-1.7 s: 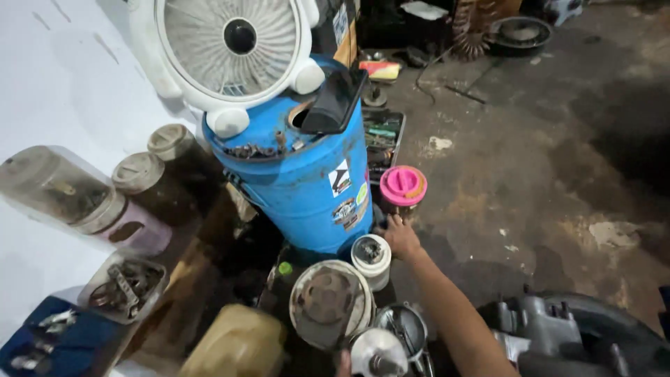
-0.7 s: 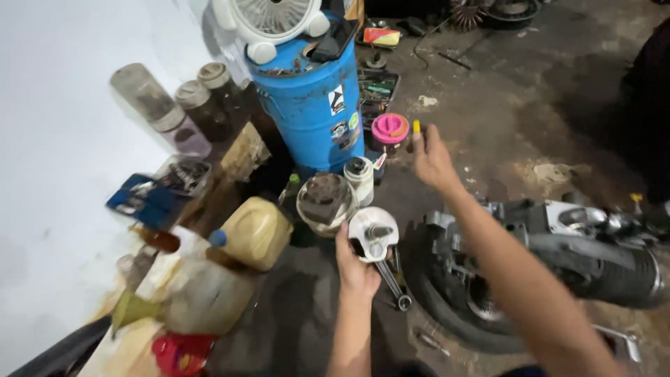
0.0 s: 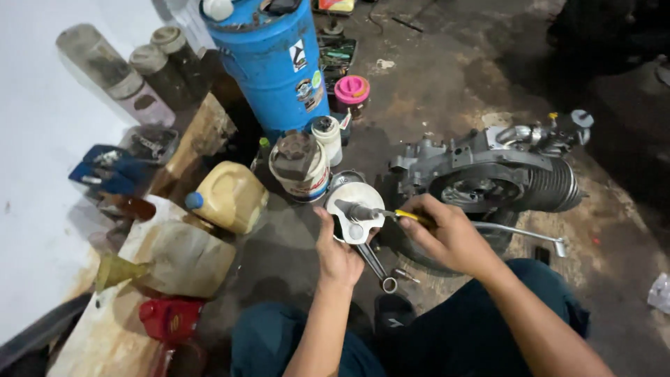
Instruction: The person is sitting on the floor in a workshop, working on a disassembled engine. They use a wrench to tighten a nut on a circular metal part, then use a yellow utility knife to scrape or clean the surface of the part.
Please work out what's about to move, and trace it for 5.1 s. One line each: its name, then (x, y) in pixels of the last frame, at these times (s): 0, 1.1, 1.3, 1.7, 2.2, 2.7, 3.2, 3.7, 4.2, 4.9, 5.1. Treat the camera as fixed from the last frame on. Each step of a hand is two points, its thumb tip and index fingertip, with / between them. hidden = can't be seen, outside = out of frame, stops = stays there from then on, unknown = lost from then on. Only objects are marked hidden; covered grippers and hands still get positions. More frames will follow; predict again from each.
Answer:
metal crankshaft with connecting rod: (355, 214) (348, 230) (350, 230) (350, 231) (354, 231) stops
yellow utility knife: (415, 218) (435, 228) (429, 232) (423, 225) (426, 225) (426, 225) (426, 221) (425, 221) (430, 217) (426, 225) (428, 224)
left hand: (314, 206)/(346, 197) (307, 214)/(339, 225) (311, 213)/(342, 224) (308, 208)/(343, 221) (313, 209)/(346, 225) (315, 209)/(345, 227) (317, 210)/(348, 226) stops
right hand: (408, 227)/(405, 214) (401, 218)/(399, 200) (391, 231)/(389, 211) (388, 227)/(384, 212) (387, 229)/(384, 214) (388, 232)/(382, 218) (393, 234)/(383, 219) (391, 233)/(383, 221) (392, 223)/(392, 210) (383, 228)/(384, 217) (383, 230)/(386, 219)

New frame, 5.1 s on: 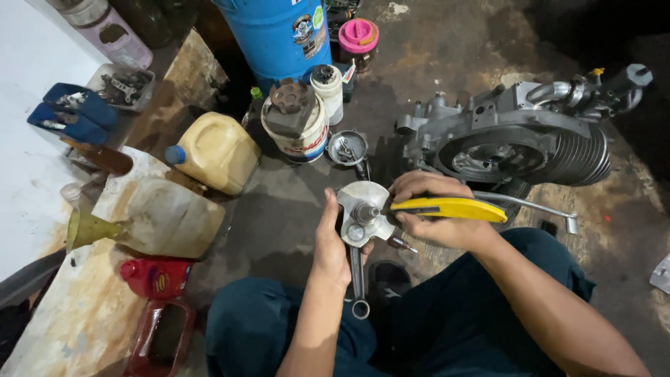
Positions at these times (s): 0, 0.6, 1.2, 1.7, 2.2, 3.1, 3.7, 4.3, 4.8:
yellow utility knife: (450, 208) (449, 211) (449, 208) (445, 221) (440, 227) (435, 245) stops
left hand: (323, 185)/(356, 205) (325, 185)/(355, 204) (322, 184)/(355, 207) (319, 185)/(352, 208) (312, 184)/(350, 207) (309, 190)/(346, 206) stops
right hand: (396, 213)/(400, 200) (396, 214)/(403, 204) (398, 215)/(405, 203) (390, 226)/(401, 211) (385, 227)/(396, 216) (383, 231)/(400, 222) (384, 231)/(392, 220) stops

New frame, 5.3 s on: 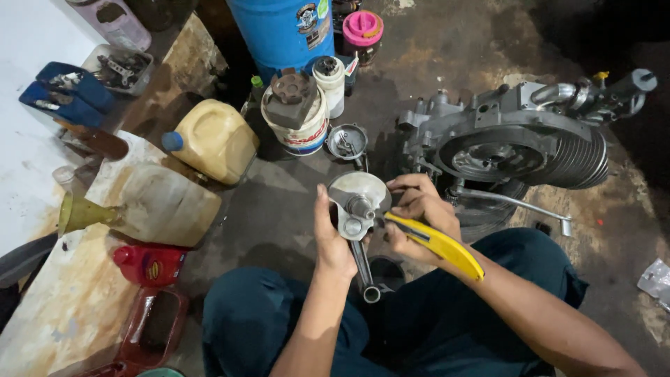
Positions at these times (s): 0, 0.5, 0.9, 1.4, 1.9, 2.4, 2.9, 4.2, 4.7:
metal crankshaft with connecting rod: (358, 207) (359, 207) (360, 207) (360, 208) (358, 207) (359, 206) (359, 204) (360, 202) (385, 198)
yellow utility knife: (439, 241) (441, 237) (443, 232) (441, 237) (439, 240) (436, 241) (435, 240) (435, 243) (461, 247)
left hand: (313, 178)/(351, 200) (313, 178)/(351, 204) (316, 178)/(350, 204) (318, 178)/(352, 200) (318, 177)/(350, 195) (318, 177)/(348, 195) (318, 176)/(348, 196) (315, 174)/(352, 190) (345, 172)/(378, 178)
right hand: (387, 222)/(397, 212) (390, 220)/(401, 210) (390, 218)/(400, 208) (387, 219)/(400, 210) (386, 223)/(399, 213) (386, 222)/(398, 213) (384, 221)/(394, 212) (389, 218)/(402, 213) (413, 216)/(428, 211)

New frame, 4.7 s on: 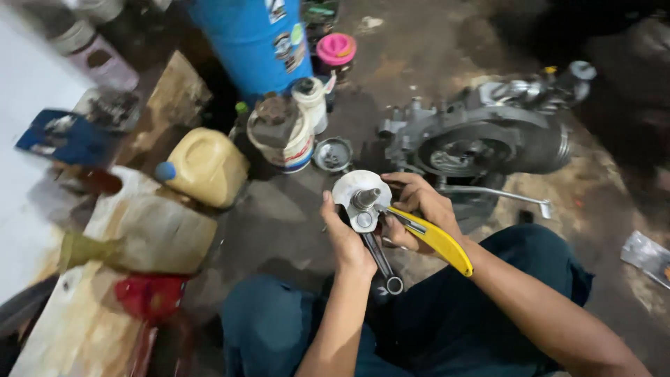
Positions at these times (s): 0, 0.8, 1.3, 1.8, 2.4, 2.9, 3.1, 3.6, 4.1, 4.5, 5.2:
metal crankshaft with connecting rod: (362, 201) (501, 210) (565, 167) (522, 166) (480, 170) (476, 170) (478, 171) (474, 177) stops
yellow utility knife: (434, 238) (593, 285) (652, 236) (591, 223) (543, 220) (535, 221) (531, 224) stops
left hand: (322, 181)/(355, 183) (498, 174)/(485, 182) (574, 135)/(559, 148) (530, 145)/(522, 150) (482, 149)/(481, 158) (477, 150)/(475, 161) (477, 150)/(477, 163) (475, 155)/(475, 161) stops
right hand: (388, 214)/(402, 208) (547, 243)/(563, 246) (598, 199)/(612, 194) (545, 191)/(558, 189) (513, 184)/(524, 184) (509, 186)/(521, 186) (507, 188)/(519, 191) (507, 190)/(519, 190) stops

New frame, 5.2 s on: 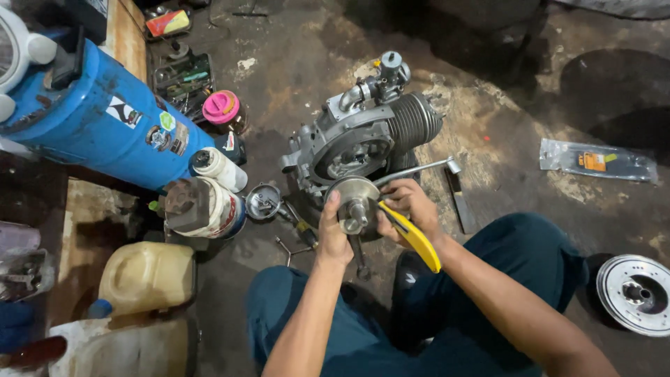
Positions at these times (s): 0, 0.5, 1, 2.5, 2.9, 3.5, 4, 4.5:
metal crankshaft with connecting rod: (354, 206) (352, 208) (352, 210) (341, 208) (332, 205) (327, 206) (334, 208) (332, 212)
yellow utility knife: (414, 235) (413, 237) (414, 235) (450, 190) (432, 219) (395, 222) (412, 223) (412, 226)
left hand: (338, 189)/(353, 189) (334, 189)/(350, 188) (336, 189)/(353, 190) (365, 218)/(340, 188) (364, 211)/(323, 187) (359, 208)/(314, 190) (364, 214)/(318, 191) (364, 224)/(315, 195)
right hand: (378, 214)/(387, 206) (374, 216)/(381, 208) (378, 208)/(387, 203) (402, 204)/(401, 194) (399, 197)/(391, 184) (370, 212)/(368, 197) (370, 215)/(370, 209) (371, 217)/(372, 205)

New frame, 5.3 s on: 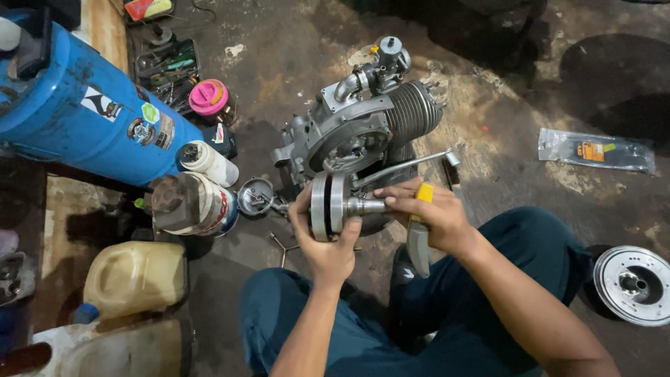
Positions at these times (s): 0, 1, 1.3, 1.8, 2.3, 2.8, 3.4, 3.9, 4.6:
metal crankshaft with connecting rod: (333, 206) (353, 195) (357, 198) (370, 210) (382, 217) (379, 214) (378, 215) (380, 220) (374, 221)
yellow utility knife: (420, 230) (442, 217) (440, 222) (433, 230) (441, 223) (444, 223) (440, 223) (444, 222) (433, 241)
left hand: (365, 221)/(318, 193) (363, 195)/(333, 164) (349, 191)/(348, 175) (344, 182)/(356, 173) (347, 178)/(398, 194) (344, 180)/(393, 192) (343, 185)/(392, 193) (348, 185)/(394, 199) (348, 187)/(387, 196)
right hand: (387, 208)/(383, 200) (398, 195)/(409, 179) (398, 197)/(411, 184) (397, 204)/(398, 192) (399, 212)/(395, 204) (398, 212)/(393, 196) (396, 208)/(394, 193) (403, 211)/(390, 197) (390, 232)/(386, 216)

